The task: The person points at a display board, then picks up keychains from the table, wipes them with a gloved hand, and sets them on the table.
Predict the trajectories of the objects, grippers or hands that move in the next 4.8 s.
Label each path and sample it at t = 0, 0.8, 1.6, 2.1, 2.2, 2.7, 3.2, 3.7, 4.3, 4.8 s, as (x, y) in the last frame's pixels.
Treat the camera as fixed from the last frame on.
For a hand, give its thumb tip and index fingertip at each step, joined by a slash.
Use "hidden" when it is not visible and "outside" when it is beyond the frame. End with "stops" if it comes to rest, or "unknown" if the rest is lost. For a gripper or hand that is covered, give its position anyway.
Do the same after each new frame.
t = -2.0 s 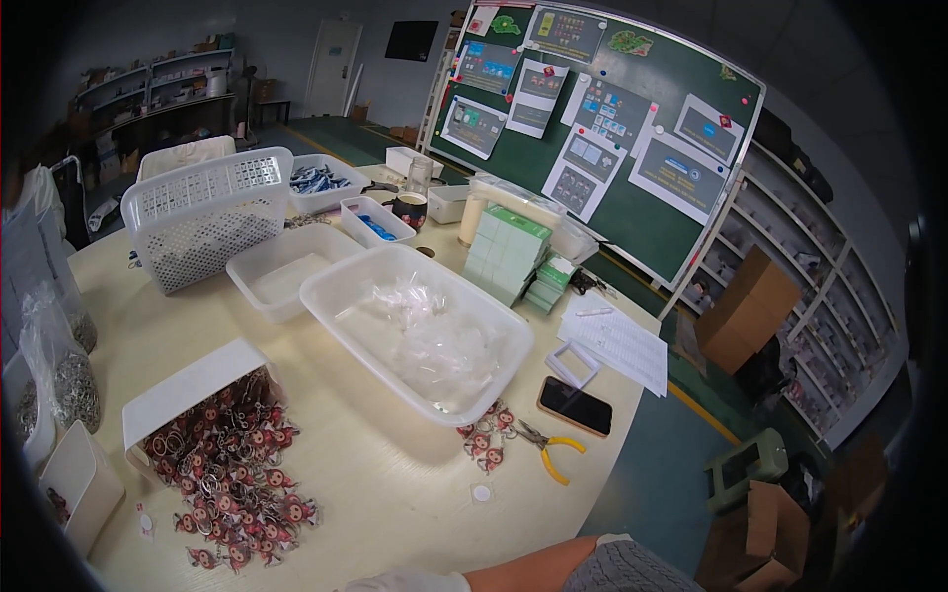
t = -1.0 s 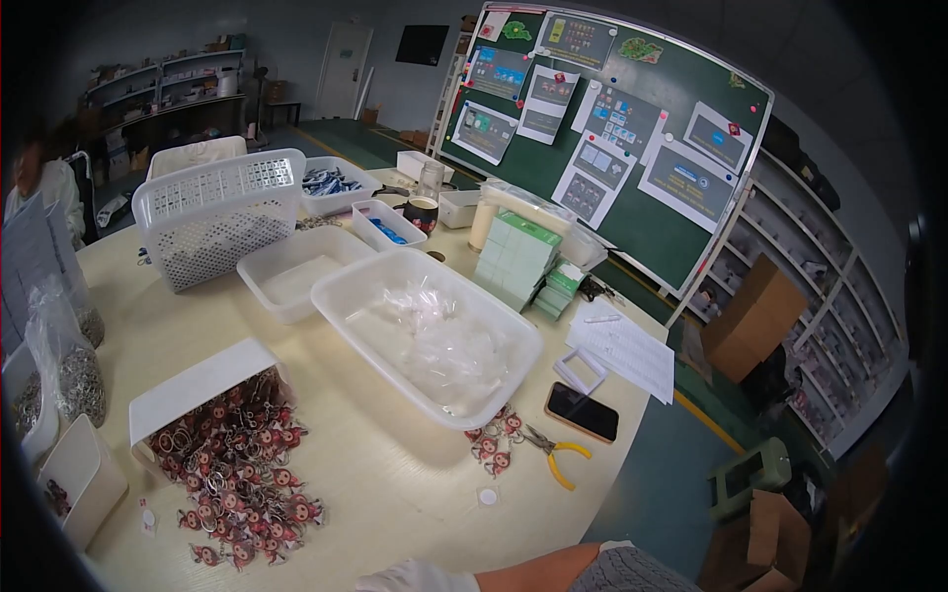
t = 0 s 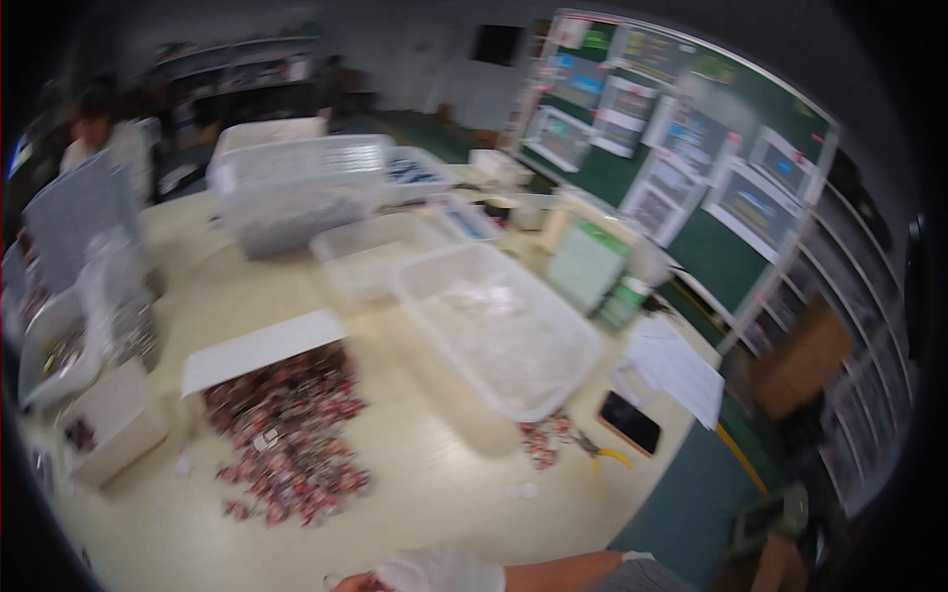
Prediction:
red cartoon character keychain: hidden (379, 577) (355, 579) (380, 576) (392, 583) (351, 569) (374, 587) outside outside (188, 558)
left hand: outside/(390, 578) (380, 575)/(403, 560) (334, 570)/(364, 555) (347, 566)/(371, 563) (356, 572)/(378, 571) (320, 568)/(332, 547) (380, 589)/(384, 559) outside/(409, 578) outside/(402, 574) (186, 565)/(170, 548)
right hand: outside/(392, 580) (397, 561)/(391, 549) (412, 585)/(418, 576) (443, 590)/(444, 584) (454, 591)/(454, 585) (395, 566)/(395, 559) (400, 573)/(395, 555) (401, 581)/(398, 572) (394, 577)/(399, 570) (441, 504)/(446, 499)

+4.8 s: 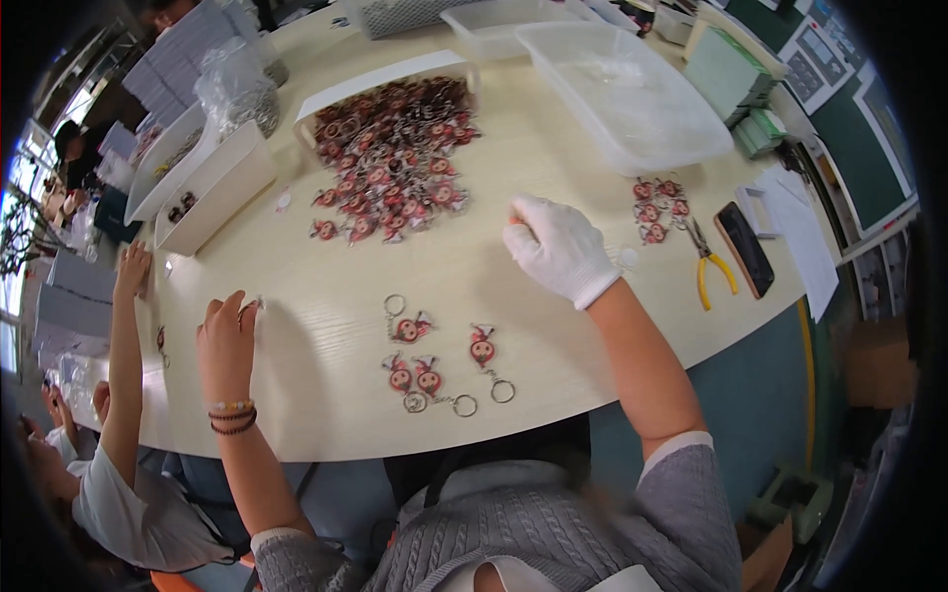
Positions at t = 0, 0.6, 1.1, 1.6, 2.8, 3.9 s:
red cartoon character keychain: (253, 306) (202, 329) stops
red cartoon character keychain: (409, 329) (406, 318) (426, 288) hidden (374, 280) (417, 285)
left hand: (249, 312)/(238, 297) (412, 327)/(402, 305) (420, 306)/(425, 293) (417, 306)/(419, 266) (402, 302)/(408, 258) (434, 312)/(431, 264)
right hand: (513, 225)/(522, 227) (480, 272)/(487, 269) (438, 291)/(440, 278) (433, 285)/(438, 275) (453, 295)/(473, 307) (440, 291)/(448, 278)

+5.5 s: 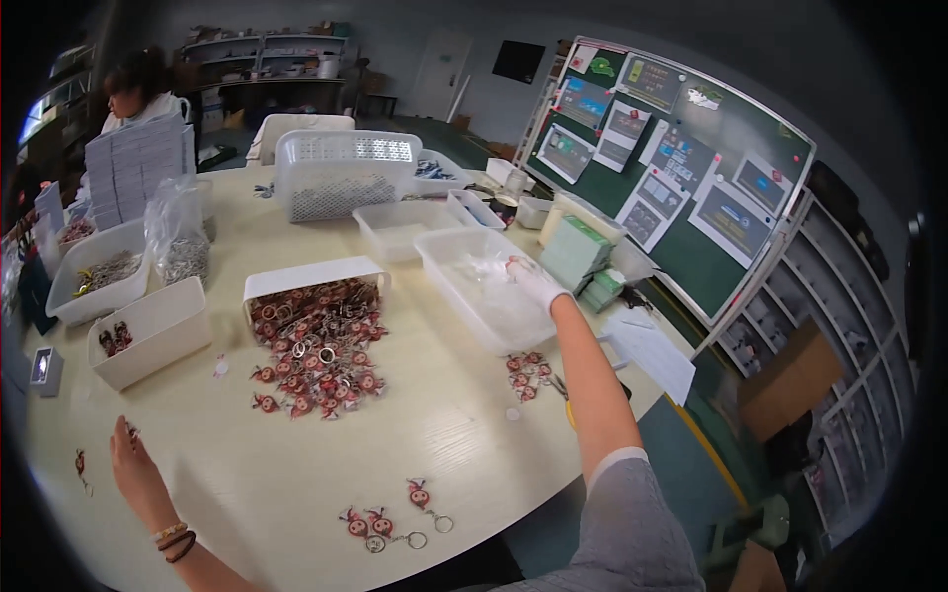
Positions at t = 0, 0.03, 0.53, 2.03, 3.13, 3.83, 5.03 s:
red cartoon character keychain: (132, 432) (131, 435) (146, 461) stops
red cartoon character keychain: (355, 524) (355, 524) (355, 524) hidden (348, 441) (355, 454) (288, 425)
left hand: (133, 443)/(120, 418) (133, 445)/(120, 421) (129, 458)/(113, 431) (294, 442)/(292, 432) (342, 444)/(354, 427) (349, 452)/(369, 448) (271, 420)/(297, 406)
right hand: (514, 273)/(513, 259) (516, 271)/(516, 259) (591, 192)/(611, 167) (355, 521)/(344, 489) (359, 456)/(346, 426) (365, 451)/(367, 442) (416, 439)/(413, 442)

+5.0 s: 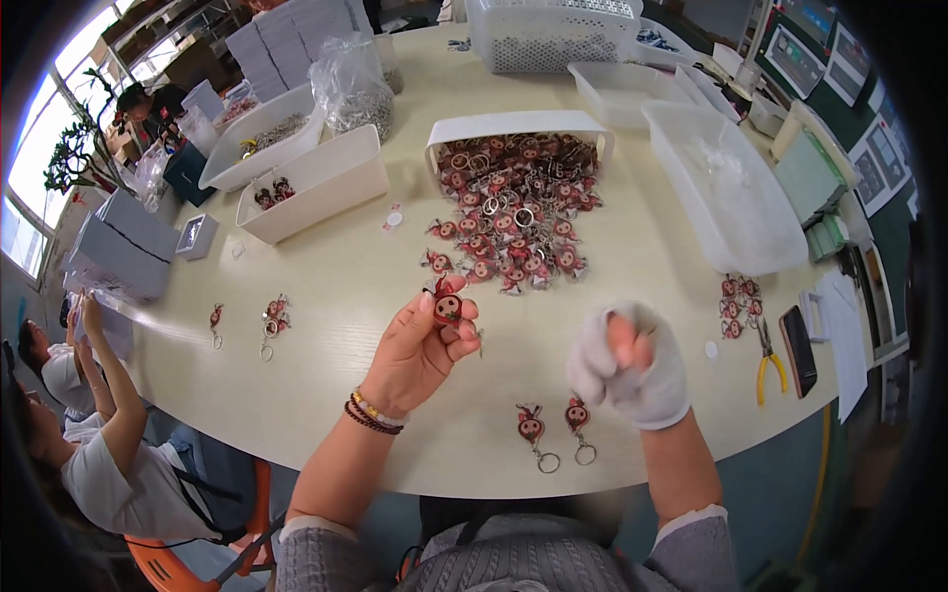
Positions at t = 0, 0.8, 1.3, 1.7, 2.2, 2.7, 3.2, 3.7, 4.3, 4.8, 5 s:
red cartoon character keychain: (446, 303) (514, 332) (534, 345) (527, 350) (522, 357) (518, 365) (510, 339) (515, 348) (516, 347) (503, 335) (475, 341)
left hand: (424, 296)/(462, 281) (507, 350)/(513, 319) (519, 359)/(533, 328) (523, 362)/(536, 326) (508, 365)/(513, 331) (507, 362)/(520, 344) (483, 337)/(494, 321) (508, 359)/(513, 333) (501, 354)/(512, 331) (485, 332)/(503, 313) (451, 323)/(473, 302)
right hand: (598, 367)/(592, 366) (531, 342)/(538, 324) (545, 349)/(554, 344) (537, 355)/(546, 349) (527, 359)/(522, 337) (520, 352)/(531, 344) (516, 352)/(523, 335) (517, 352)/(524, 339) (519, 353)/(522, 339) (510, 358)/(515, 342) (500, 369)/(507, 360)

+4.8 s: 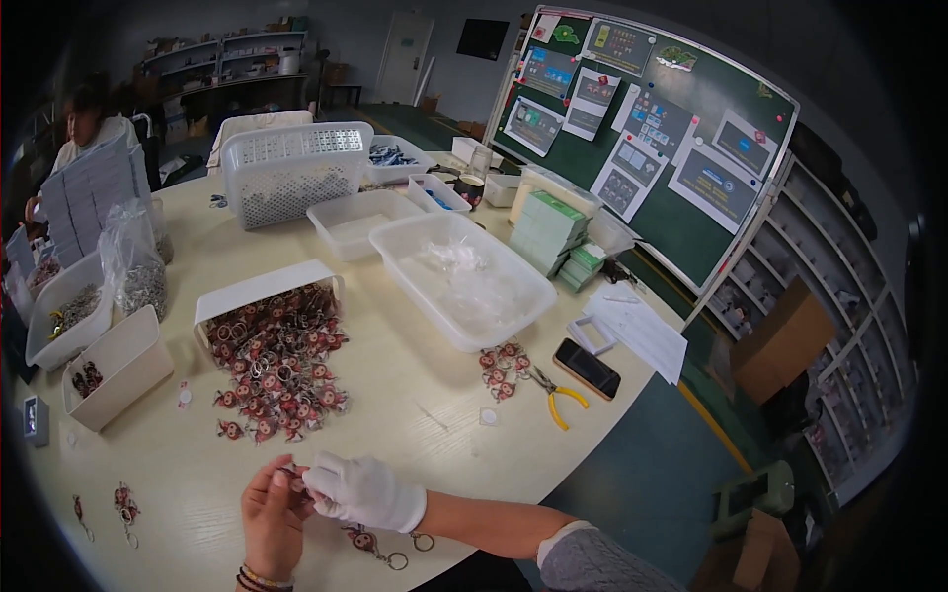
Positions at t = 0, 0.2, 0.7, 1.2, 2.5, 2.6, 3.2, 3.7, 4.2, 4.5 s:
red cartoon character keychain: (293, 477) (273, 488) (267, 477) (256, 470) (104, 484) stops
red cartoon character keychain: (390, 521) (390, 521) (390, 521) (390, 521) (359, 477) (339, 480) (322, 493) (313, 487) (291, 477) (257, 467)
left hand: (283, 478)/(291, 459) (253, 479)/(263, 457) (250, 471)/(260, 437) (231, 469)/(242, 439) (336, 488)/(333, 460) (333, 485)/(338, 457) (323, 493)/(345, 484) (308, 483)/(331, 470) (285, 476)/(309, 459) (243, 462)/(256, 450)
right hand: (313, 493)/(310, 479) (307, 504)/(308, 495) (332, 454)/(333, 451) (341, 466)/(342, 471) (366, 492)/(374, 465) (349, 492)/(357, 463) (348, 489)/(331, 467) (335, 491)/(332, 474) (343, 510)/(339, 493) (387, 541)/(381, 529)

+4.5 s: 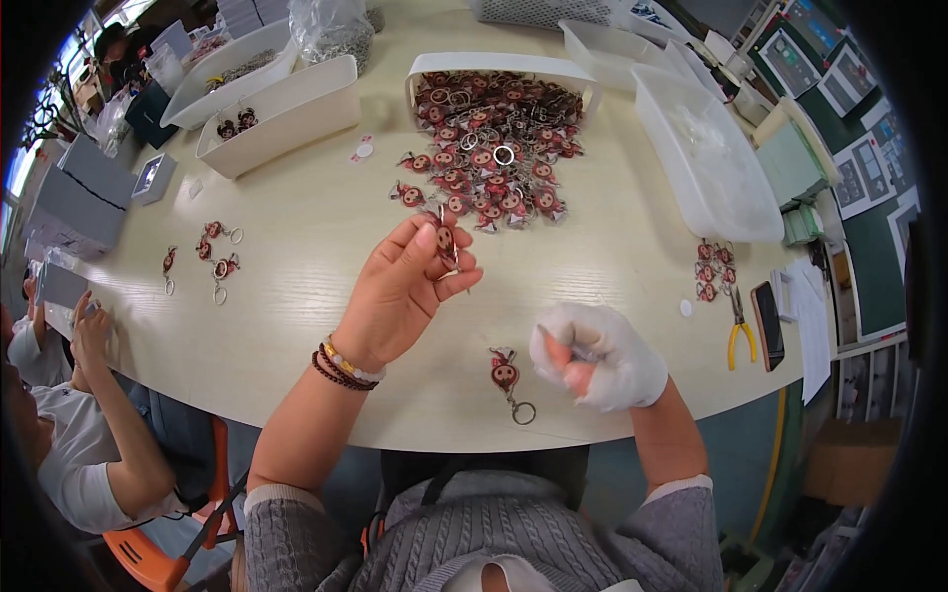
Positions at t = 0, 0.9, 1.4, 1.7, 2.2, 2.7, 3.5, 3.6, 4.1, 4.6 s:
red cartoon character keychain: (444, 237) (495, 301) (493, 303) (482, 301) (247, 203) (221, 244) stops
red cartoon character keychain: (504, 373) (504, 373) (504, 373) (504, 373) (504, 373) (504, 373) (518, 329) (519, 325) (532, 285) (520, 286)
left hand: (424, 227)/(447, 219) (495, 301)/(513, 281) (483, 289)/(509, 281) (467, 272)/(501, 278) (267, 197)/(256, 191) (399, 217)/(411, 184) (486, 343)/(487, 326) (486, 337)/(485, 319) (520, 287)/(533, 281) (511, 288)/(532, 278)
right hand: (552, 389)/(555, 371) (519, 302)/(517, 275) (513, 311)/(513, 282) (508, 311)/(500, 281) (506, 346)/(511, 346) (521, 298)/(523, 298) (525, 341)/(530, 308) (524, 340)/(528, 303) (525, 291)/(518, 262) (533, 278)/(535, 266)

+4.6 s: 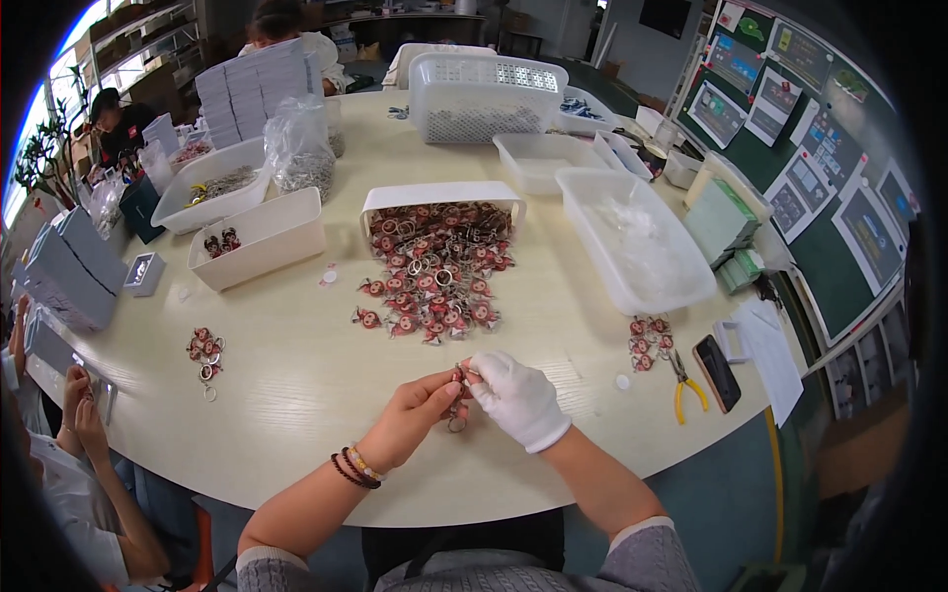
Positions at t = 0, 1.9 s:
left hand: (455, 389)/(475, 379) (449, 384)/(455, 353)

